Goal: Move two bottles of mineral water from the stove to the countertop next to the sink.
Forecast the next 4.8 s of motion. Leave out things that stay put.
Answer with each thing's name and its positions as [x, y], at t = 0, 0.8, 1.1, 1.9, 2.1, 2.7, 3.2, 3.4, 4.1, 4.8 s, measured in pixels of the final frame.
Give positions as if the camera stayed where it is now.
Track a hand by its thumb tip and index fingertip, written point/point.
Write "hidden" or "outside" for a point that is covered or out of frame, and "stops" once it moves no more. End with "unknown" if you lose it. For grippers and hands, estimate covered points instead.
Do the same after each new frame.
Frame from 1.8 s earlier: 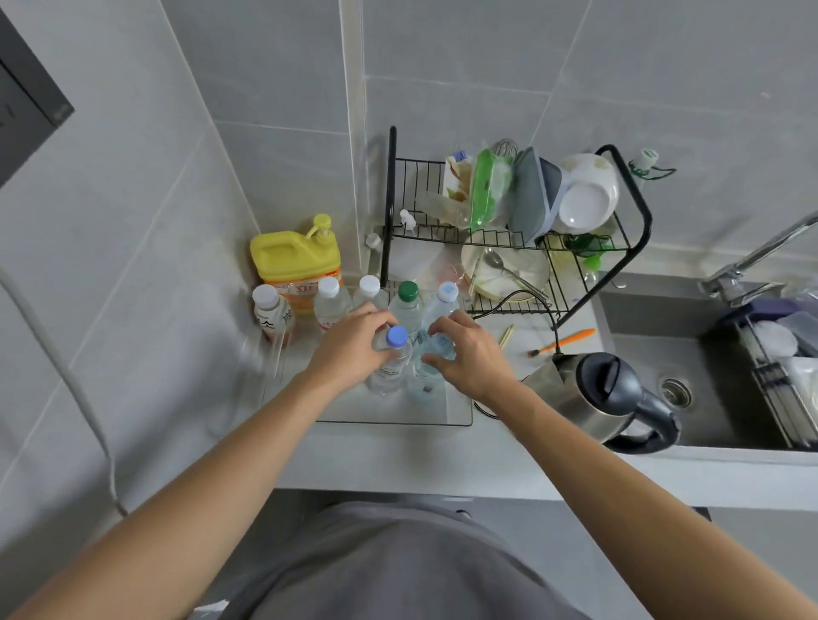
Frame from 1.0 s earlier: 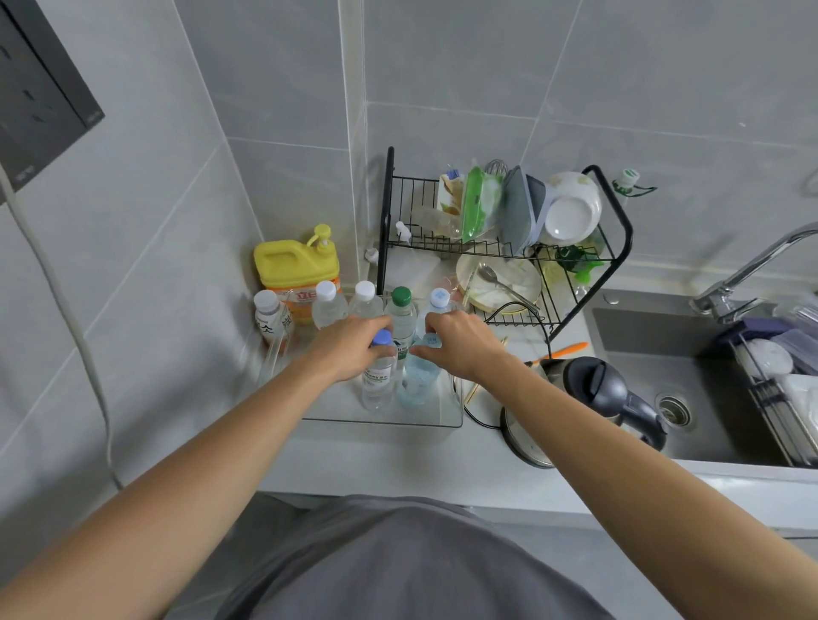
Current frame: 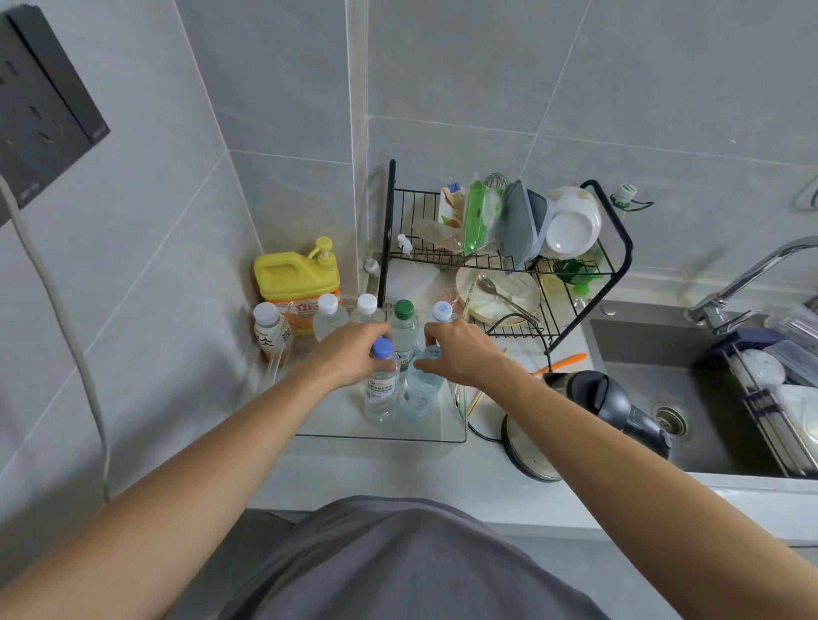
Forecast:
clear water bottle with dark blue cap: [381, 382] [401, 372] [401, 372] [403, 367] stops
pale blue water bottle with light blue cap: [421, 385] [435, 376] [435, 377] [435, 368] stops
left hand: [394, 366]/[382, 351] [406, 362]/[404, 348] [408, 364]/[403, 348] [532, 342]/[526, 300] [712, 406]/[715, 347] unknown
right hand: [416, 360]/[433, 346] [435, 363]/[440, 340] [431, 361]/[444, 339] [557, 353]/[574, 334] [750, 440]/[776, 412] unknown

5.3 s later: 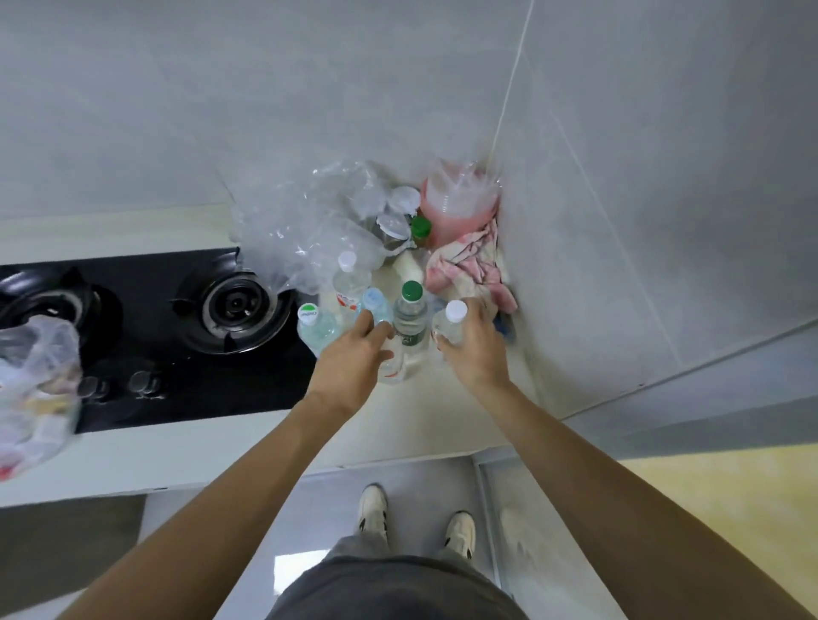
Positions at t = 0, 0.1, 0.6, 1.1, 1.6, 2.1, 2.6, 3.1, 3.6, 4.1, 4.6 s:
red-label water bottle with white cap: [390, 357] [378, 364] [351, 390] [352, 386] [302, 412] outside hidden hidden hidden hidden hidden
red-label water bottle with white cap: [449, 331] [442, 341] [413, 388] [412, 389] [383, 387] [65, 600] hidden hidden hidden hidden hidden
left hand: [385, 349]/[382, 335] [371, 357]/[368, 342] [358, 379]/[347, 361] [368, 406]/[348, 366] [321, 424]/[288, 387] outside unknown
right hand: [435, 336]/[459, 311] [431, 347]/[452, 320] [396, 402]/[411, 366] [392, 403]/[413, 364] [365, 409]/[386, 350] outside unknown

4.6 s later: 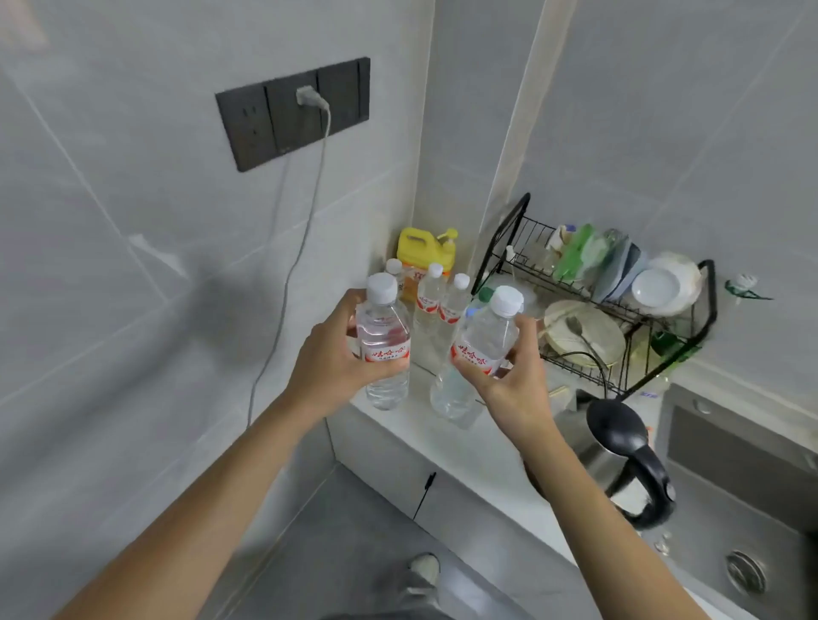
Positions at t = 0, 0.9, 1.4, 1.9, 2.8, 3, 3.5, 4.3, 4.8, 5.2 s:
red-label water bottle with white cap: [383, 345] [425, 328] [424, 323] [404, 292] [413, 295] [415, 292] [423, 277] hidden hidden hidden
red-label water bottle with white cap: [477, 353] [454, 354] [456, 353] [429, 308] [438, 315] [437, 308] hidden hidden hidden hidden
left hand: [413, 363]/[382, 301] [432, 352]/[430, 329] [437, 334]/[429, 323] [415, 289]/[411, 285] [416, 289]/[416, 292] [421, 288]/[425, 283] [501, 297]/[510, 280] unknown
right hand: [454, 356]/[493, 320] [439, 363]/[457, 338] [456, 347]/[466, 336] [437, 303]/[443, 294] [445, 307]/[453, 300] [440, 303]/[447, 291] [535, 327]/[564, 311] unknown

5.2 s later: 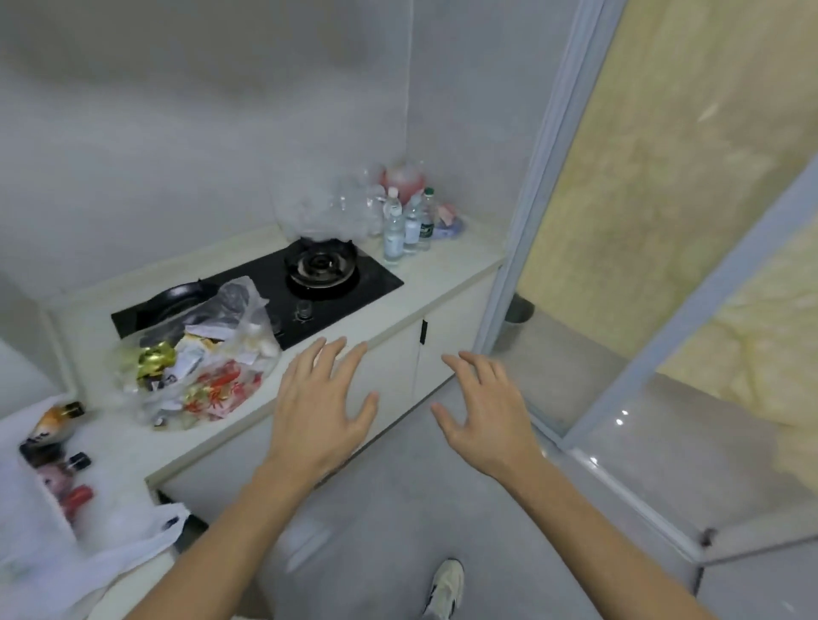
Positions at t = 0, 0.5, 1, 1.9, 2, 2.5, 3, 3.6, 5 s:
pale blue Bonjour Forêt water bottle: [412, 228] [412, 228] [412, 228] [421, 233] [424, 238] [429, 252] [422, 281] [408, 275] hidden
green-label water bottle with green cap: [426, 219] [426, 219] [426, 219] [432, 223] [437, 227] [446, 241] [441, 263] [418, 250] hidden
left hand: [373, 390]/[359, 347] [422, 250]/[406, 229] [431, 199]/[422, 182] [423, 213]/[417, 207] [426, 216]/[420, 211] [442, 229]/[430, 224] [444, 268]/[426, 259] [445, 239]/[428, 256] unknown
right hand: [433, 401]/[448, 359] [451, 260]/[454, 234] [445, 207]/[447, 190] [433, 205]/[434, 202] [436, 208]/[436, 205] [447, 227]/[441, 220] [448, 262]/[440, 251] [444, 246]/[428, 237] unknown

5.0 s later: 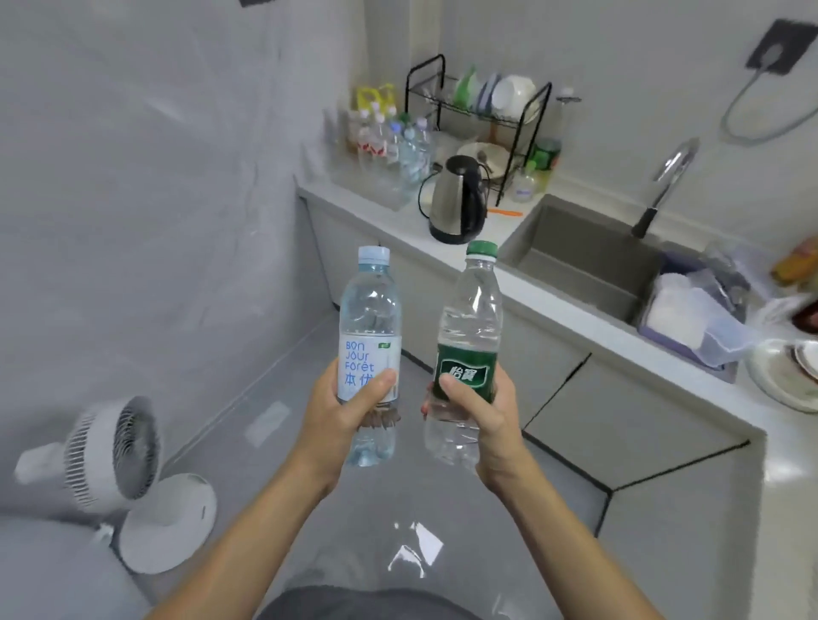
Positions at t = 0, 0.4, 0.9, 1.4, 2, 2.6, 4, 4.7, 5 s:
pale blue Bonjour Forêt water bottle: [369, 357] [305, 202] [323, 103] [365, 91] [381, 140] stops
green-label water bottle with green cap: [465, 357] [367, 199] [372, 117] [394, 104] [395, 152] stops
left hand: [390, 374]/[387, 365] [316, 206]/[321, 214] [329, 104]/[333, 115] [376, 105]/[373, 98] [381, 152]/[384, 148] [388, 143]/[392, 137] [386, 146]/[389, 139] [384, 146]/[388, 139] [388, 133]/[397, 125]
right hand: [439, 377]/[446, 370] [352, 207]/[358, 211] [361, 105]/[372, 117] [381, 106]/[398, 100] [383, 155]/[397, 148] [393, 143]/[402, 138] [395, 144]/[403, 137] [393, 147]/[400, 141] [391, 134]/[405, 129]

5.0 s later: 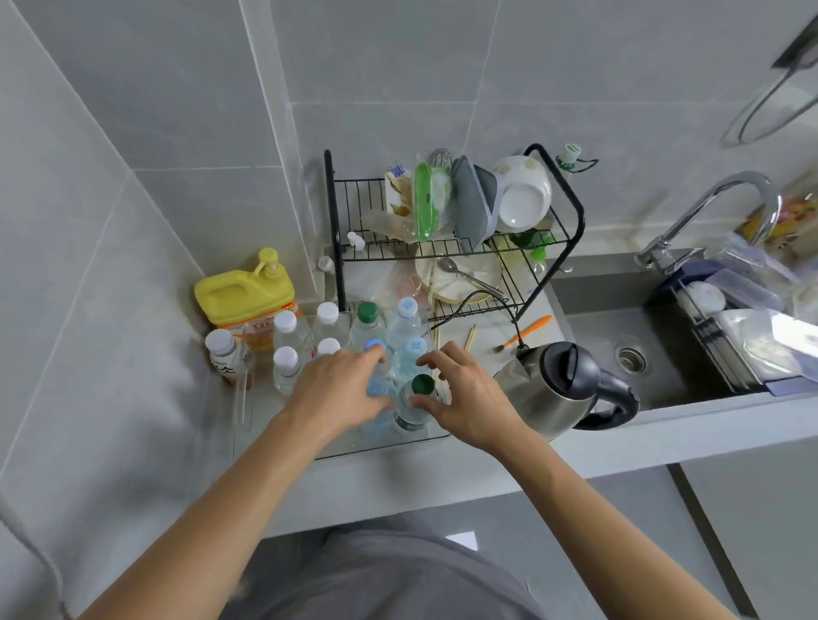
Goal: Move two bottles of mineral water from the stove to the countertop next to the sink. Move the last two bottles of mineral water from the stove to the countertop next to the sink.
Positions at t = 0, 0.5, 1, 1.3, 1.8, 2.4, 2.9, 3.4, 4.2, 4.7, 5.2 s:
left hand: [401, 397]/[385, 357] outside outside outside unknown
right hand: [412, 396]/[419, 362] outside outside outside unknown

